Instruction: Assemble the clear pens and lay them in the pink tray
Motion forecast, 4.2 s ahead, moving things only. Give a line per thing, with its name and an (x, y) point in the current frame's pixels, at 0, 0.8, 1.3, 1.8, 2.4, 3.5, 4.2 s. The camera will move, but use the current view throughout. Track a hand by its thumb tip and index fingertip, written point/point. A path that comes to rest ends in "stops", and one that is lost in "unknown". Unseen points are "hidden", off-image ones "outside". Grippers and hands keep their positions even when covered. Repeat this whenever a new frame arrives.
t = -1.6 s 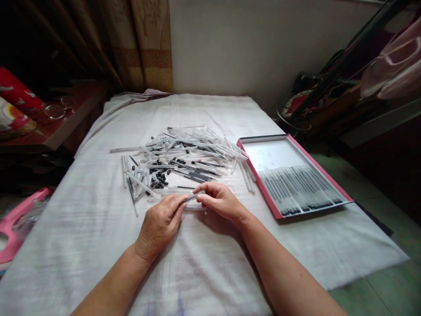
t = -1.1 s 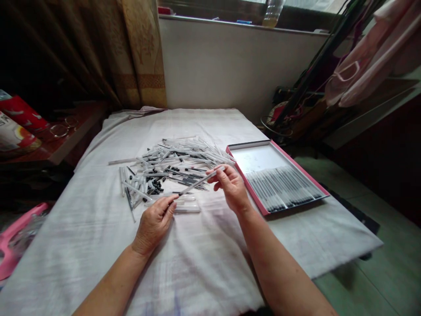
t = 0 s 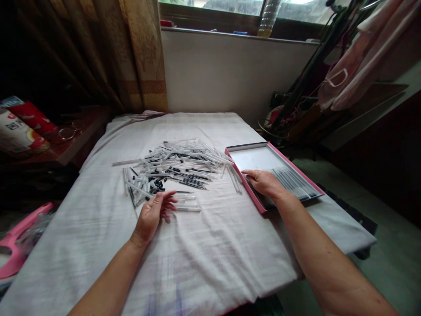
clear pen: hidden hidden (222, 173) (175, 193) (164, 203) (170, 201) (169, 201)
black ink refill: hidden hidden hidden hidden hidden (194, 169) (186, 173)
left hand: (161, 191)/(175, 192) (158, 188)/(170, 188) (163, 189)/(171, 190) (173, 196)/(177, 192) (165, 191)/(171, 194) (177, 199)/(181, 198) (176, 198)/(180, 197)
right hand: (247, 177)/(241, 172) (226, 169)/(222, 169) (221, 174)/(222, 175) (191, 208)/(187, 205) (209, 172)/(206, 172) (186, 178)/(188, 179) (180, 184)/(180, 184)

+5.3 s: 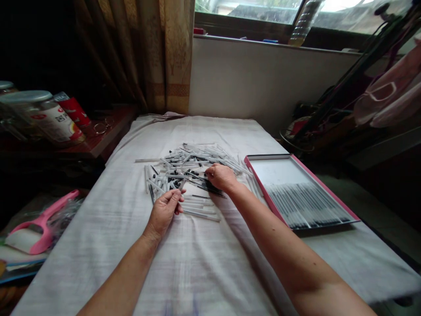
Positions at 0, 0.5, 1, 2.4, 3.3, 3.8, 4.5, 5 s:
clear pen: (178, 196) (180, 195) (183, 197) (197, 208) stops
black pen tip: hidden hidden (206, 178) (212, 198) (211, 204) stops
left hand: (183, 191)/(185, 193) (185, 192)/(187, 195) (190, 196)/(190, 196) (199, 210)/(202, 206) stops
right hand: (208, 174)/(206, 174) (208, 174)/(205, 173) (209, 179)/(206, 178) (212, 201)/(210, 197) (211, 203)/(214, 212) (215, 206)/(209, 204) (212, 206)/(217, 215) (214, 204)/(210, 205)

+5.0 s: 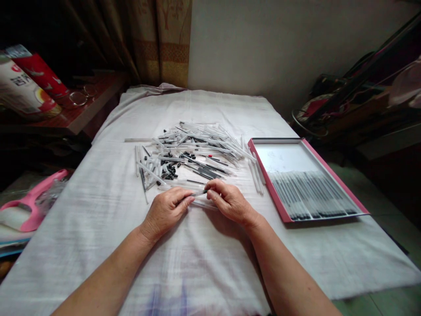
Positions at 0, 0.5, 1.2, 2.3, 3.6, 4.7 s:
clear pen: (193, 196) (194, 196) (193, 193) (194, 203) hidden (197, 185)
left hand: (192, 198)/(197, 195) (193, 199)/(197, 194) (190, 197)/(193, 189) (191, 191)/(186, 174) unknown
right hand: (209, 192)/(204, 192) (206, 189)/(210, 200) (210, 189)/(208, 191) (203, 186)/(206, 198) (169, 166)/(169, 165) (216, 178)/(215, 174)

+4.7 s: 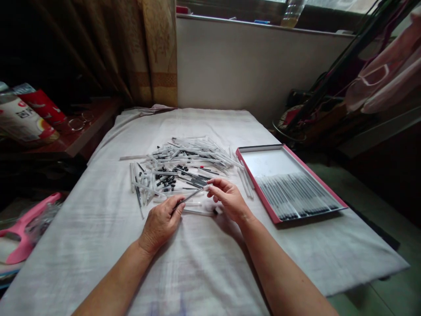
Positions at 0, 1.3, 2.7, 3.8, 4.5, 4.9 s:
clear pen: (191, 196) (194, 206) (273, 194) hidden hidden hidden
clear pen: hidden hidden (194, 212) (190, 208) (183, 194) (181, 195)
left hand: (183, 205)/(185, 199) (184, 210)/(189, 205) (185, 202)/(187, 194) (179, 205)/(181, 204) (174, 198)/(175, 196) (174, 199)/(175, 197)
right hand: (207, 187)/(206, 184) (205, 204)/(199, 206) (264, 182)/(263, 176) (221, 188)/(219, 187) (200, 192)/(198, 190) (205, 182)/(206, 182)

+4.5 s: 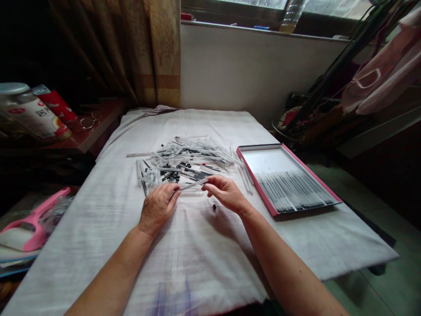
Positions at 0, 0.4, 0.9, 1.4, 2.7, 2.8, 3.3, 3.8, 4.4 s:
clear pen: (187, 187) (185, 188) (175, 183) (188, 188) (166, 180) (167, 181) (184, 190) (194, 194) (194, 197)
black pen tip: (214, 207) (214, 207) (214, 207) (214, 207) (207, 204) (205, 203) (211, 187) (212, 187) (212, 193)
black ink refill: (205, 181) (205, 178) (223, 175) (207, 183) hidden hidden hidden hidden hidden
left hand: (179, 191)/(179, 190) (179, 192)/(180, 191) (169, 188)/(172, 183) (180, 194)/(182, 189) (175, 182)/(169, 184) (175, 182)/(169, 183) (184, 194)/(186, 190) (188, 200)/(192, 196) (188, 202)/(194, 198)
right hand: (203, 185)/(201, 184) (208, 175)/(208, 176) (226, 169)/(227, 173) (214, 177)/(213, 180) (212, 206)/(208, 206) (209, 206)/(206, 206) (211, 190)/(212, 188) (212, 191)/(213, 187) (212, 196)/(212, 195)

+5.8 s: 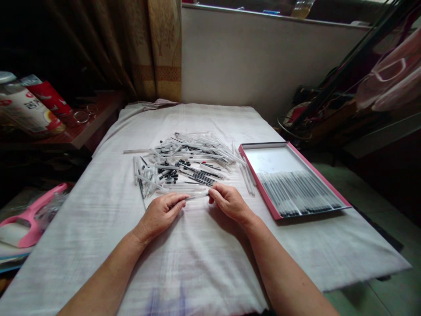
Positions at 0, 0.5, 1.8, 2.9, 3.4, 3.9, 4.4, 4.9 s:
clear pen: (191, 197) (191, 197) (172, 193) (193, 200) (196, 203) (197, 200) (206, 191) (279, 184)
clear pen cap: hidden hidden hidden (204, 199) (202, 202) (203, 197) (224, 180) hidden
left hand: (184, 203)/(190, 198) (184, 202)/(190, 198) (178, 190)/(178, 190) (189, 206)/(195, 200) (193, 209)/(198, 204) (196, 205)/(201, 200) (192, 203)/(195, 199) (190, 203)/(194, 201)
right hand: (209, 192)/(210, 199) (209, 195)/(207, 193) (216, 173)/(215, 171) (207, 200)/(200, 195) (206, 204)/(199, 201) (205, 199)/(202, 197) (216, 185)/(213, 183) (274, 178)/(273, 170)

